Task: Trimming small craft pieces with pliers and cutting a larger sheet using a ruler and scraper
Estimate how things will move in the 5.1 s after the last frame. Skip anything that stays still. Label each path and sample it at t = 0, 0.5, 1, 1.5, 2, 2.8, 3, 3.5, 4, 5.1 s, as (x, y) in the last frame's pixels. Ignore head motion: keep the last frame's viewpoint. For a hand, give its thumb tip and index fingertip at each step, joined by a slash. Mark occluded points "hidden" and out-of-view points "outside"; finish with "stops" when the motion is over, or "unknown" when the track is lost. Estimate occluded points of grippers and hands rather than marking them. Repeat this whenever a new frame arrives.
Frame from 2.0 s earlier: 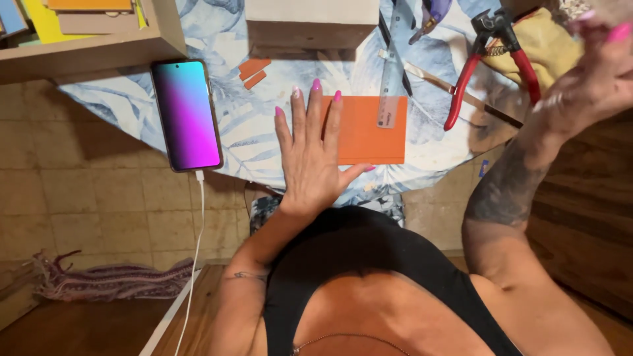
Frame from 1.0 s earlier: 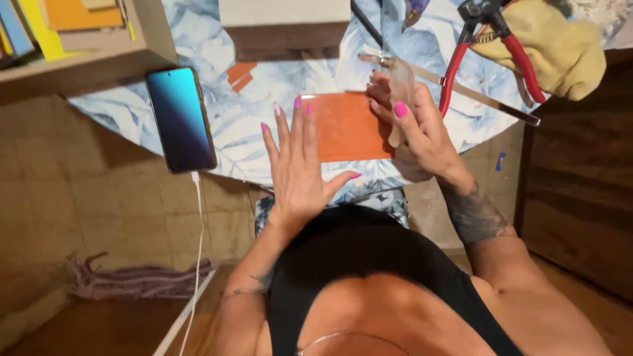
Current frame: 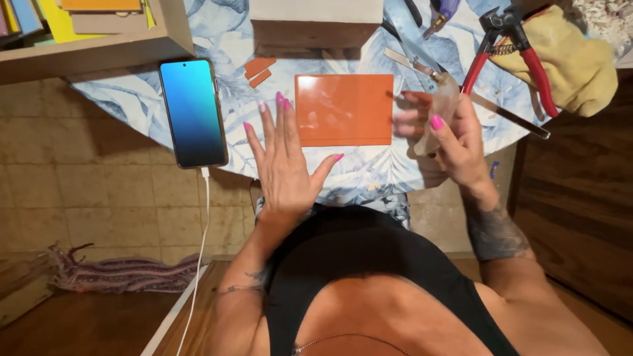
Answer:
metal ruler: (414, 42) (427, 72) stops
clear-handled glass cutter: (439, 111) (427, 136) (424, 138) (422, 140) (422, 139) (417, 140) (414, 140) (413, 141) (408, 140) (405, 142)
left hand: (342, 154)/(288, 104) (334, 170)/(295, 127) (340, 178)/(295, 130) (336, 180)/(296, 132) (334, 182)/(295, 133) (332, 183)/(296, 136) (336, 189)/(296, 139) (340, 193)/(296, 140) stops
right hand: (435, 116)/(431, 92) (425, 150)/(425, 126) (425, 151)/(425, 126) (425, 153)/(425, 129) (423, 151)/(426, 131) (425, 155)/(428, 136) (420, 156)/(429, 140) (422, 155)/(436, 142) (417, 155)/(432, 142) (411, 151)/(427, 145)

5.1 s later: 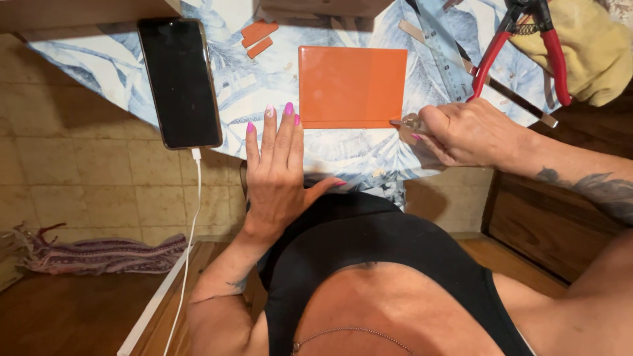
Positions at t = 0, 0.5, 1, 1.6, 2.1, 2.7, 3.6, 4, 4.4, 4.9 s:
clear-handled glass cutter: (413, 124) (407, 123) (401, 124) (396, 124) (388, 124) (374, 124) (353, 124) (344, 124) (335, 125) (333, 125)
left hand: (349, 179)/(298, 120) (349, 180)/(297, 121) (347, 181)/(296, 123) (347, 182)/(295, 122) (345, 184)/(293, 120) (348, 183)/(293, 120) (346, 182)/(293, 120) (346, 184)/(291, 121) (337, 179)/(291, 125) (331, 173)/(293, 124)
right hand: (420, 133)/(438, 127) (414, 133)/(429, 124) (409, 134)/(421, 122) (404, 134)/(415, 124) (395, 133)/(403, 123) (378, 134)/(392, 124) (359, 134)/(372, 122) (348, 136)/(360, 124) (341, 135)/(351, 125) (336, 136)/(349, 125)

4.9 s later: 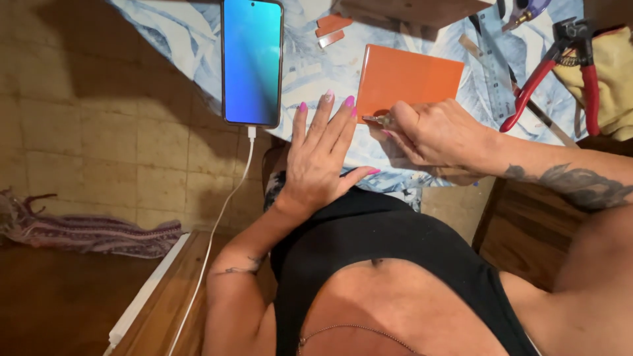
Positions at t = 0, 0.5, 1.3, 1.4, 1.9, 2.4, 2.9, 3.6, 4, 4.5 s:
clear-handled glass cutter: (388, 121) (384, 118) (495, 131) (491, 129) (487, 128) (548, 95) (585, 32) (587, 23) (589, 15) hidden
left hand: (379, 166)/(355, 114) (380, 170)/(356, 116) (303, 49)/(224, 5) (304, 44)/(220, 1) (330, 86)/(258, 45) (410, 146)/(398, 98) (406, 143)/(396, 105) (405, 140)/(400, 107) (403, 129)/(393, 87) (396, 123)/(388, 86)
right hand: (390, 131)/(403, 123) (386, 130)/(397, 118) (485, 134)/(480, 133) (481, 133)/(478, 132) (478, 131)/(475, 128) (562, 91)/(556, 65) (577, 20)/outside (568, 16)/outside (575, 19)/outside (562, 7)/outside

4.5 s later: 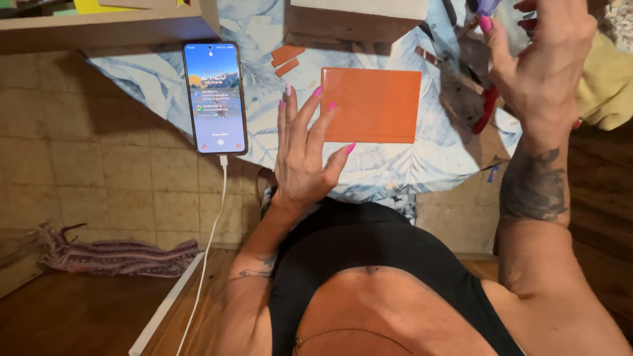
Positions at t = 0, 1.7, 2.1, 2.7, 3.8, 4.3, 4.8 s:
clear-handled glass cutter: hidden hidden hidden (537, 85) (409, 149) (446, 146) (422, 144)
left hand: (349, 140)/(334, 108) (332, 129)/(323, 103) (331, 134)/(323, 112) (341, 153)/(308, 118) (341, 155)/(318, 117) (342, 152)/(312, 114) (339, 152)/(318, 115)
right hand: (494, 13)/outside (478, 54)/(489, 40) (504, 22)/(553, 3) (549, 91)/(565, 71) (415, 159)/(422, 141) (456, 152)/(466, 141) (441, 139)/(440, 121)

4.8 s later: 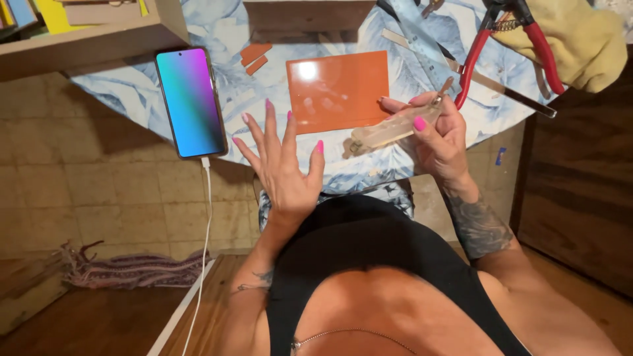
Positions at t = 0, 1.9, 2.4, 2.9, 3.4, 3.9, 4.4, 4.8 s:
orange glass sheet: (338, 92) (369, 97) (357, 97) (327, 106) (307, 118) (295, 115) (293, 90) (309, 89)
clear-handled glass cutter: (396, 129) hidden hidden (462, 15) stops
black-handled flat-jaw pliers: hidden hidden hidden hidden (411, 59) (396, 75) (423, 123) (407, 136)
left hand: (319, 146)/(292, 111) (378, 124)/(353, 66) (352, 118)/(325, 50) (303, 133)/(288, 56) (280, 142)/(261, 80) (254, 137)/(233, 75) (228, 115)/(229, 41) (238, 111)/(251, 57)

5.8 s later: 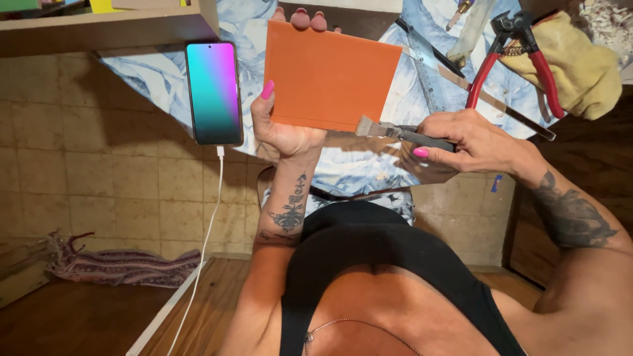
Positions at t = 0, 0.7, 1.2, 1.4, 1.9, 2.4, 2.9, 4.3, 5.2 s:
orange glass sheet: (330, 77) (325, 78) (322, 80) (320, 76) (332, 84) (326, 83) (322, 81) (330, 79) (359, 133)
black-handled flat-jaw pliers: (405, 134) (400, 135) (398, 137) (394, 138) (403, 140) (400, 137) (398, 136) (414, 136) (473, 103)
left hand: (269, 87)/(280, 27) (266, 68)/(271, 29) (242, 82)/(269, 26) (231, 92)/(273, 27) (247, 85)/(281, 31) (247, 82)/(263, 27) (239, 85)/(255, 26) (263, 100)/(269, 32) (438, 57)/(413, 76)
right hand: (420, 152)/(430, 151) (408, 151)/(421, 154) (410, 155)/(422, 154) (406, 153)/(414, 143) (421, 158)/(413, 142) (412, 157)/(412, 141) (409, 153)/(411, 143) (436, 161)/(425, 141) (497, 129)/(486, 107)

